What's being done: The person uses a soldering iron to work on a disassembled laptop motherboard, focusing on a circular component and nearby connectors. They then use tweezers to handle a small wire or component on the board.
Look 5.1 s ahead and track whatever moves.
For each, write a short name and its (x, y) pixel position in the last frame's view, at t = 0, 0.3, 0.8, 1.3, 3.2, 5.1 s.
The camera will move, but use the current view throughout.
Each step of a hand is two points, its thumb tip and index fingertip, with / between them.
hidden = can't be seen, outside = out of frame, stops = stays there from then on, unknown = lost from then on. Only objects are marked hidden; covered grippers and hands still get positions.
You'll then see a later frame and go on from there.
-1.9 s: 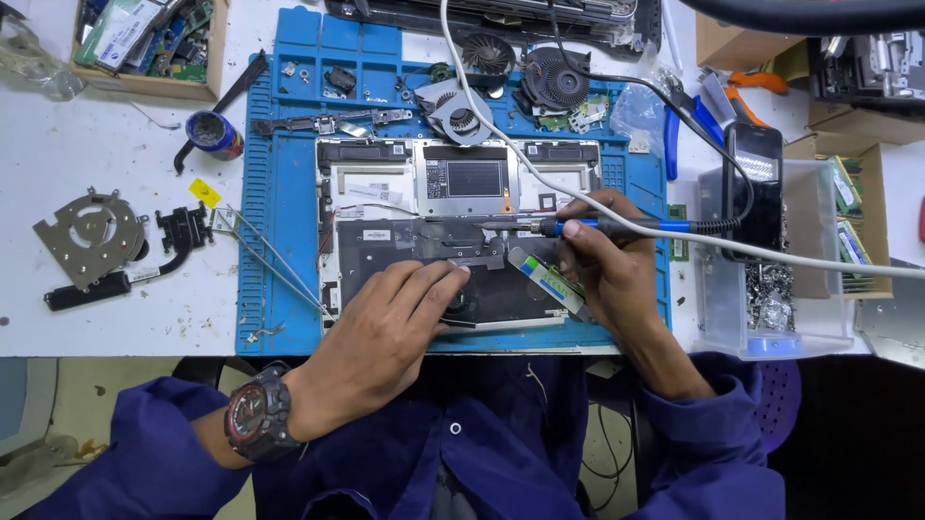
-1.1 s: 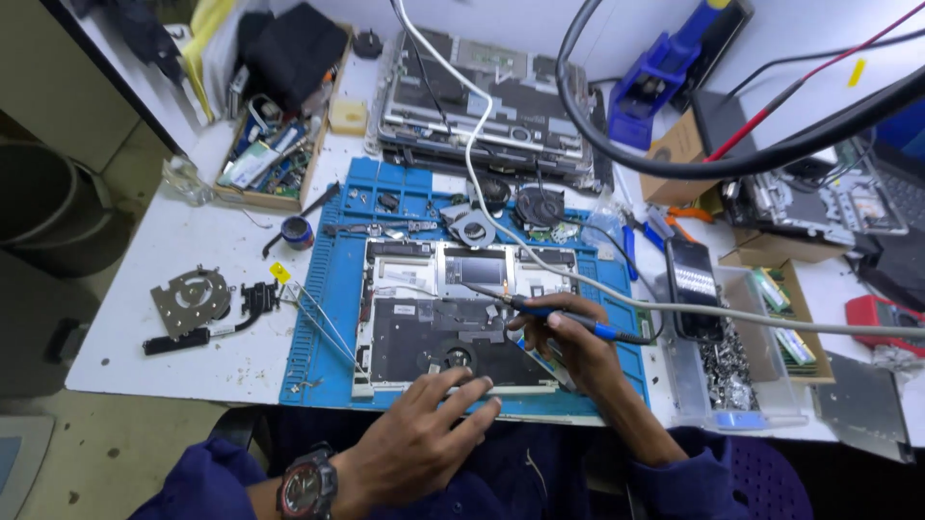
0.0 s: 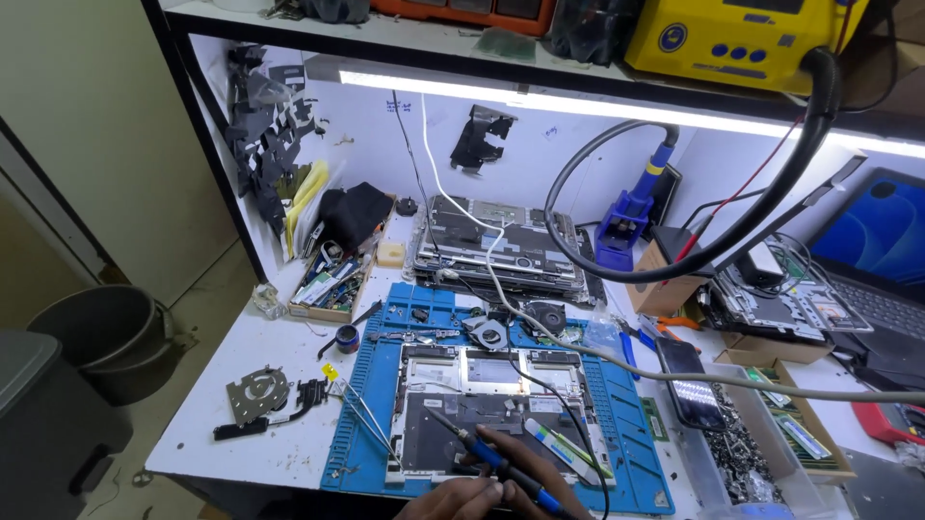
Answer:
blue and black soldering iron: (499, 462) (470, 485) (372, 412) (291, 341) (303, 350) (303, 350)
white charging cable: (578, 348) (578, 348) (578, 348) (578, 348) (578, 348) (616, 359)
left hand: outside/(507, 482) outside/(506, 500) (399, 430)/(400, 412) (288, 349)/(303, 343) outside (714, 499)/(701, 504)
right hand: (506, 472)/(478, 426) (459, 510)/(450, 460) outside outside/(488, 512) (897, 502)/(888, 479) outside

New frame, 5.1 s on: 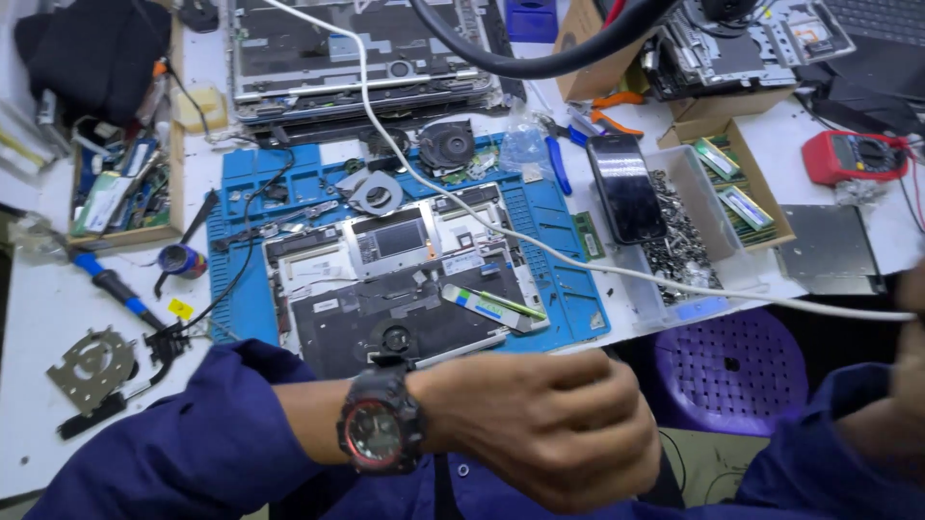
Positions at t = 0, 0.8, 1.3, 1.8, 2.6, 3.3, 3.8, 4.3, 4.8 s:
white charging cable: (513, 235) (436, 193) (430, 195) (431, 196) (429, 209) (425, 207) (430, 207) (464, 226) (464, 226)
left hand: (650, 434)/(634, 420) (632, 209)/(668, 213) (633, 217)/(668, 218) (636, 218)/(663, 219) (659, 213)/(651, 219) (611, 219)/(680, 216) (410, 328)/(474, 282) (323, 390)/(315, 362) (363, 383)/(360, 366)
right hand: outside (683, 257)/(685, 264) (679, 259)/(682, 263) (678, 263)/(684, 269) (662, 260)/(668, 270) (653, 260)/(657, 258) (621, 304)/(624, 292) (429, 334)/(429, 316) (419, 336)/(410, 323)

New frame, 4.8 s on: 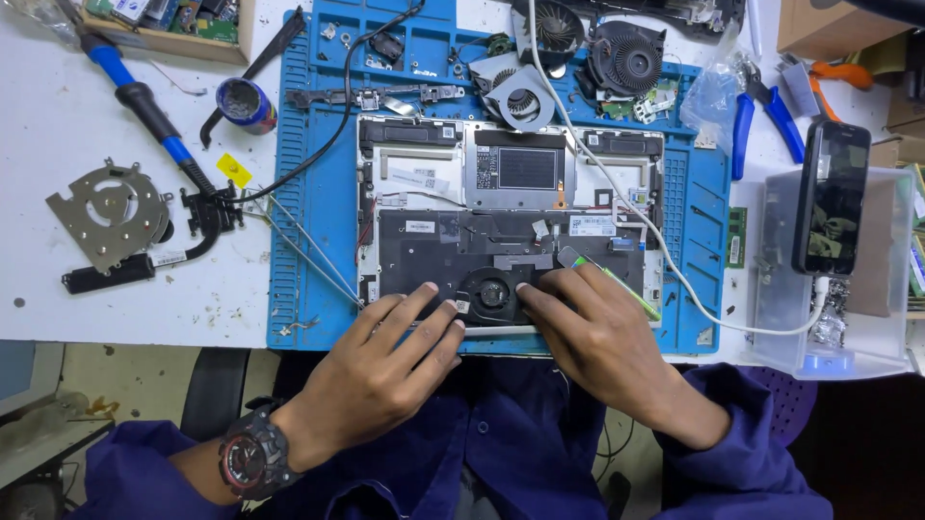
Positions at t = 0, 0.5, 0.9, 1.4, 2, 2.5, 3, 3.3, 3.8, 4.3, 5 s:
small black laptop fan: (490, 295) (479, 289) (472, 289) (461, 284) (454, 287) stops
metal tweezers: (311, 251) (311, 251) (311, 251) (311, 251) (311, 251) (326, 288) (517, 403) (518, 404) (536, 381) (534, 369) (542, 331)
left hand: (459, 350)/(458, 327) (466, 353)/(452, 304) (459, 346)/(437, 305) (454, 344)/(443, 283) (247, 299)/(281, 270) (326, 283)/(337, 283) (516, 501)/(527, 461) (510, 512)/(538, 461) (283, 353)/(306, 327) (276, 332)/(297, 317) (332, 350)/(332, 353)
right hand: (529, 307)/(524, 289) (518, 308)/(515, 280) (504, 318)/(503, 292) (507, 319)/(492, 299) (506, 337)/(498, 310) (505, 346)/(499, 324) (538, 449)/(498, 403) (531, 432)/(496, 402) (533, 386)/(516, 364) (535, 368)/(518, 351) (542, 337)/(526, 323)

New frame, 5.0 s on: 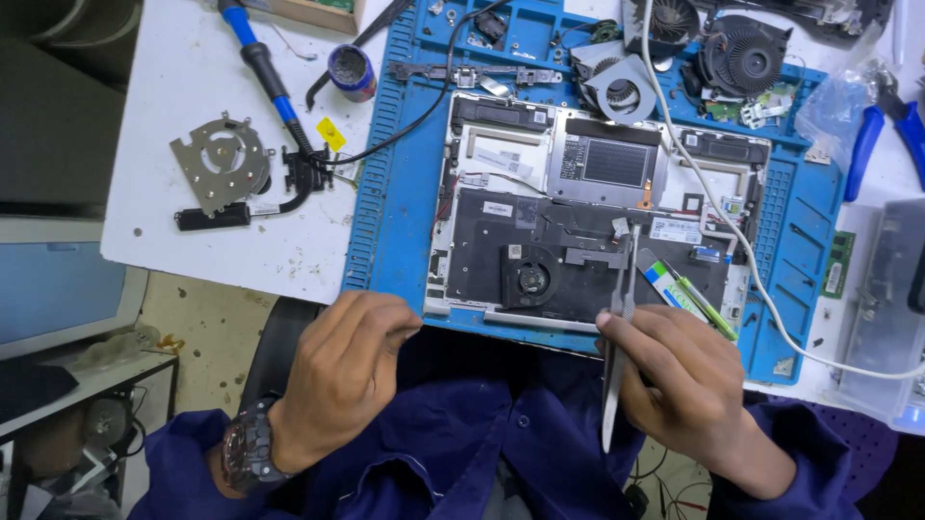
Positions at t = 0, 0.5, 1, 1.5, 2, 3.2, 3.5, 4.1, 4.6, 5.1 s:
metal tweezers: (620, 332) (577, 318) (620, 282) (595, 226) stops
small thin wire: hidden hidden (500, 287) (516, 312) (529, 332) (523, 333) (524, 330) (527, 330) (527, 330) (535, 332)
left hand: (409, 319)/(409, 322) (498, 314)/(508, 303) (492, 288)/(487, 264) (514, 318)/(505, 288) (522, 341)/(519, 307) (514, 330)/(514, 304) (515, 333)/(513, 307) (517, 333)/(517, 309) (515, 338)/(525, 323) (511, 347)/(525, 344)
right hand: (619, 338)/(605, 322) (571, 324)/(568, 313) (616, 295)/(599, 275) (575, 313)/(569, 294) (536, 340)/(541, 328) (533, 342)/(539, 331) (533, 338)/(538, 321) (533, 336)/(542, 324) (539, 335)/(548, 330) (550, 331)/(549, 330)

